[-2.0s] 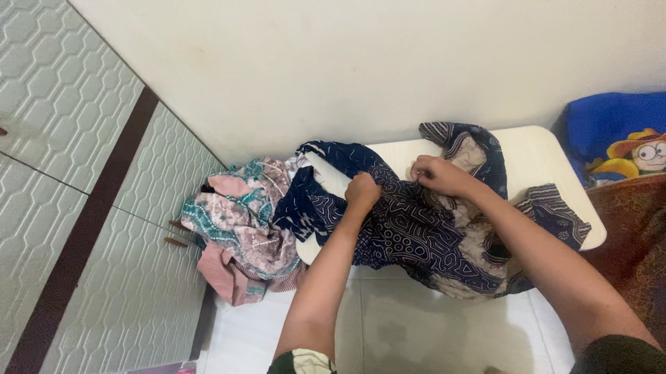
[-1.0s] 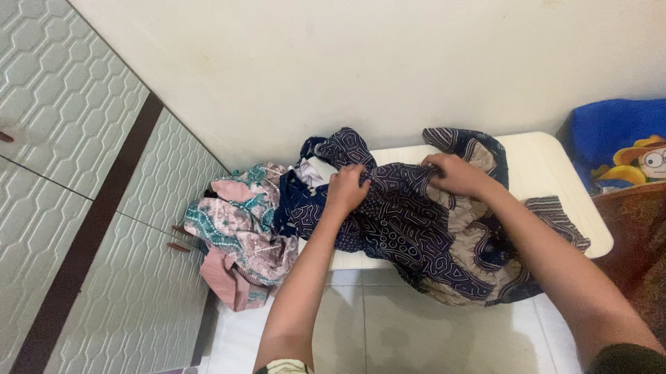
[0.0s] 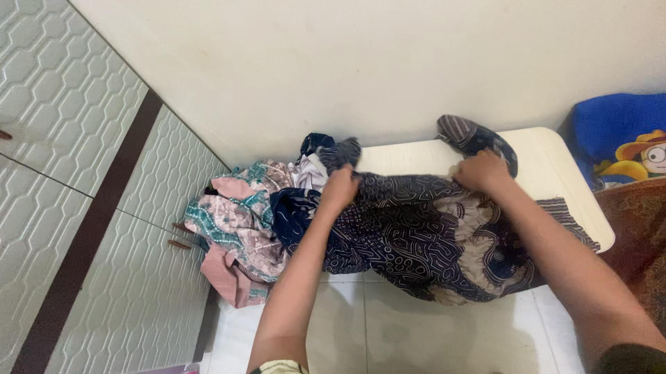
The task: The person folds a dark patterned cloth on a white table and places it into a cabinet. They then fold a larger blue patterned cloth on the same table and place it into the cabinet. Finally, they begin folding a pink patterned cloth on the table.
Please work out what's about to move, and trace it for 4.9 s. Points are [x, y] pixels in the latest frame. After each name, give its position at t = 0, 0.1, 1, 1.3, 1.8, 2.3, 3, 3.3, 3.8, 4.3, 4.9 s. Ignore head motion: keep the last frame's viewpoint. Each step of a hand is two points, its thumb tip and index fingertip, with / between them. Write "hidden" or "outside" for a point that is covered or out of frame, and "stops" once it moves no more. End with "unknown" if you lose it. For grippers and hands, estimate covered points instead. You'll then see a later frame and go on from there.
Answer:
navy and beige batik dress: [427, 229] [427, 226] [413, 235] [412, 231] [406, 233] [408, 219] [405, 216] [406, 214] [409, 214] [410, 220] [407, 222]
left hand: [359, 178]/[352, 172] [352, 168]/[348, 166] [383, 209]/[372, 196] [381, 194]/[380, 190] [352, 204]/[349, 194] [339, 151]/[343, 147] [429, 188]/[421, 161] [432, 205]/[421, 174] [436, 213]/[426, 180] [429, 208]/[419, 180] [404, 199]/[397, 176]
right hand: [454, 172]/[461, 172] [452, 171]/[463, 174] [461, 192]/[470, 183] [446, 174]/[449, 166] [453, 186]/[452, 170] [512, 173]/[519, 162] [490, 156]/[502, 140] [545, 126]/[552, 138] [535, 150]/[536, 145] [519, 151]/[538, 144] [491, 167]/[501, 151]

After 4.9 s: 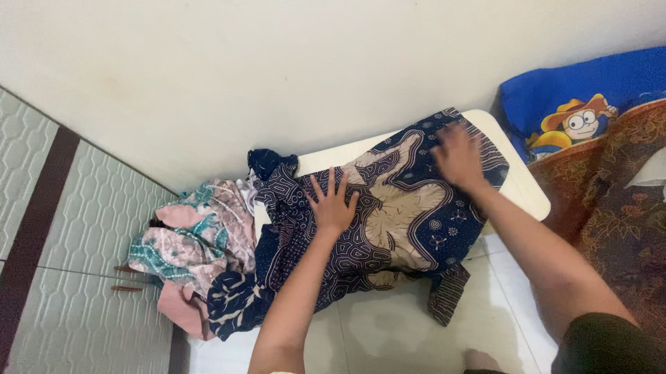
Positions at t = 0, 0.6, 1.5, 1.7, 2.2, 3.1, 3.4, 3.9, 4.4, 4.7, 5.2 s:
left hand: [357, 193]/[346, 171] [412, 188]/[405, 165] [414, 188]/[405, 163] [415, 189]/[406, 163] [413, 191]/[401, 164] [415, 192]/[406, 165] [414, 192]/[405, 165] [416, 193]/[408, 165] [417, 193]/[406, 166] stops
right hand: [433, 148]/[441, 131] [492, 130]/[481, 129] [506, 154]/[514, 165] [510, 146]/[524, 150] [433, 170]/[434, 148] [475, 129]/[468, 125] [456, 139]/[478, 120] [478, 122]/[482, 123] [424, 131]/[428, 112] [441, 151]/[450, 130] [440, 147]/[450, 124]

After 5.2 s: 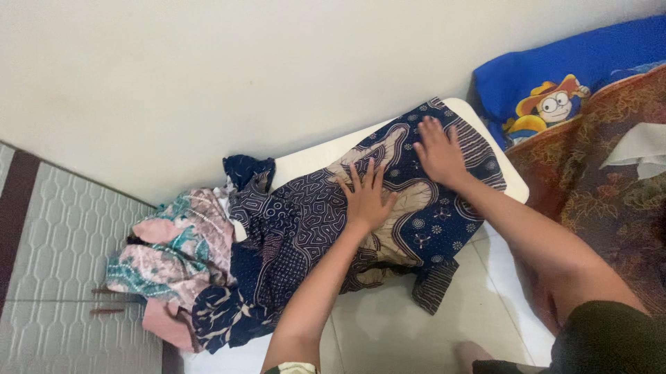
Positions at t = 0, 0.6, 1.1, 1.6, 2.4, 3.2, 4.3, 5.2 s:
navy and beige batik dress: [349, 213] [344, 223] [343, 230] [354, 215] [344, 205] [338, 211] [341, 223] [336, 210]
left hand: [396, 193]/[380, 165] [324, 203]/[318, 181] [255, 202]/[248, 218] [236, 220]/[233, 220] [222, 179]/[224, 195] [252, 187]/[251, 188] [307, 198]/[288, 176] [276, 160]/[272, 152]
right hand: [416, 144]/[424, 121] [382, 164]/[377, 144] [316, 189]/[316, 169] [281, 193]/[280, 192] [268, 229]/[264, 213] [271, 227]/[261, 211] [383, 151]/[375, 134] [421, 86]/[412, 82]

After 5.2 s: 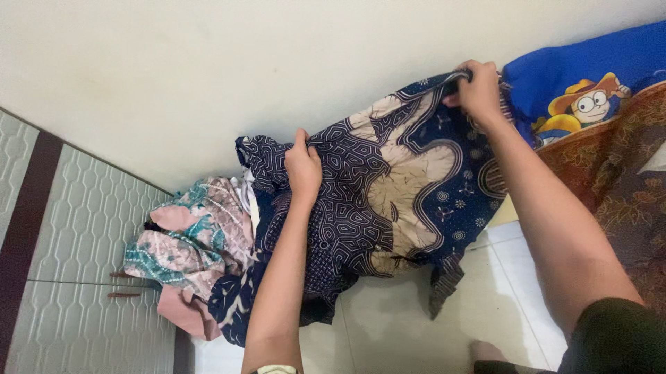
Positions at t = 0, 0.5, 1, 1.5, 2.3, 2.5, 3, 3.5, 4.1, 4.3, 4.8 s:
navy and beige batik dress: [364, 203] [354, 204] [354, 217] [355, 221] [358, 223] [360, 226] [353, 226] [357, 219] [348, 223] stops
left hand: [309, 148]/[306, 139] [332, 155]/[309, 133] [315, 162]/[309, 156] [339, 173]/[326, 173] [392, 195]/[385, 164] [398, 182]/[382, 155] [391, 183]/[374, 157] [375, 173]/[356, 150] [399, 173]/[390, 146] [400, 178]/[395, 153] [400, 176]/[395, 151]
right hand: [462, 82]/[453, 77] [455, 74]/[448, 60] [470, 124]/[473, 111] [464, 172]/[463, 164] [476, 130]/[463, 123] [463, 148]/[459, 142] [481, 153]/[466, 150] [476, 99]/[469, 101] [456, 142]/[447, 139] [465, 135]/[460, 133] [483, 132]/[463, 139]

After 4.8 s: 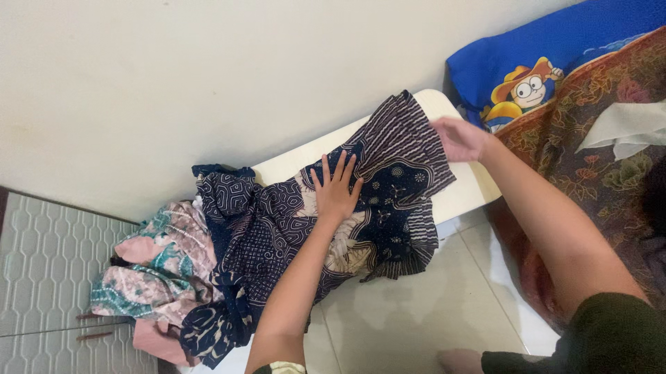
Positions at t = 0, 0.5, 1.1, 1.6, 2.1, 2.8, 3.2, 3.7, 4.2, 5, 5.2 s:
navy and beige batik dress: [317, 232] [318, 231] [318, 232] [322, 233] [323, 232] [326, 231] [329, 226] [338, 209] stops
left hand: [361, 179]/[353, 155] [361, 178]/[352, 153] [382, 210]/[369, 169] [351, 194]/[355, 176] [370, 228]/[373, 214] [316, 184]/[302, 166] [307, 180]/[299, 171] [303, 155]/[295, 138] [328, 162]/[320, 145] [322, 150]/[321, 151] [319, 151]/[317, 145]
right hand: [432, 125]/[415, 134] [443, 160]/[436, 163] [412, 149]/[424, 116] [431, 132]/[421, 122] [437, 156]/[448, 156] [399, 161]/[397, 143] [405, 142]/[404, 131] [392, 111]/[390, 95] [384, 110]/[386, 101] [424, 112]/[430, 106] [412, 97]/[423, 87]

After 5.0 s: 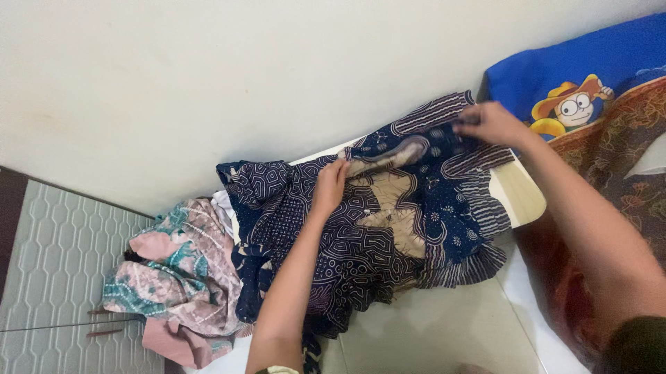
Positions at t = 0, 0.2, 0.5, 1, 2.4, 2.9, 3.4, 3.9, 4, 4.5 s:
navy and beige batik dress: [356, 226] [355, 226] [353, 228] [356, 226] [360, 215] stops
left hand: [347, 164]/[346, 165] [344, 164]/[342, 158] [353, 171]/[353, 153] [362, 179]/[353, 154] [248, 212]/[235, 211] [191, 203]/[193, 203] [225, 201]/[221, 194] [229, 214]/[226, 226] [236, 203]/[235, 215] [250, 197]/[260, 195]
right hand: [456, 131]/[462, 125] [444, 115]/[456, 105] [406, 136]/[411, 115] [414, 141]/[419, 119] [302, 178]/[299, 163] [302, 179]/[298, 169] [294, 185]/[292, 178] [286, 196]/[301, 201] [284, 195]/[296, 196] [295, 162]/[278, 172]

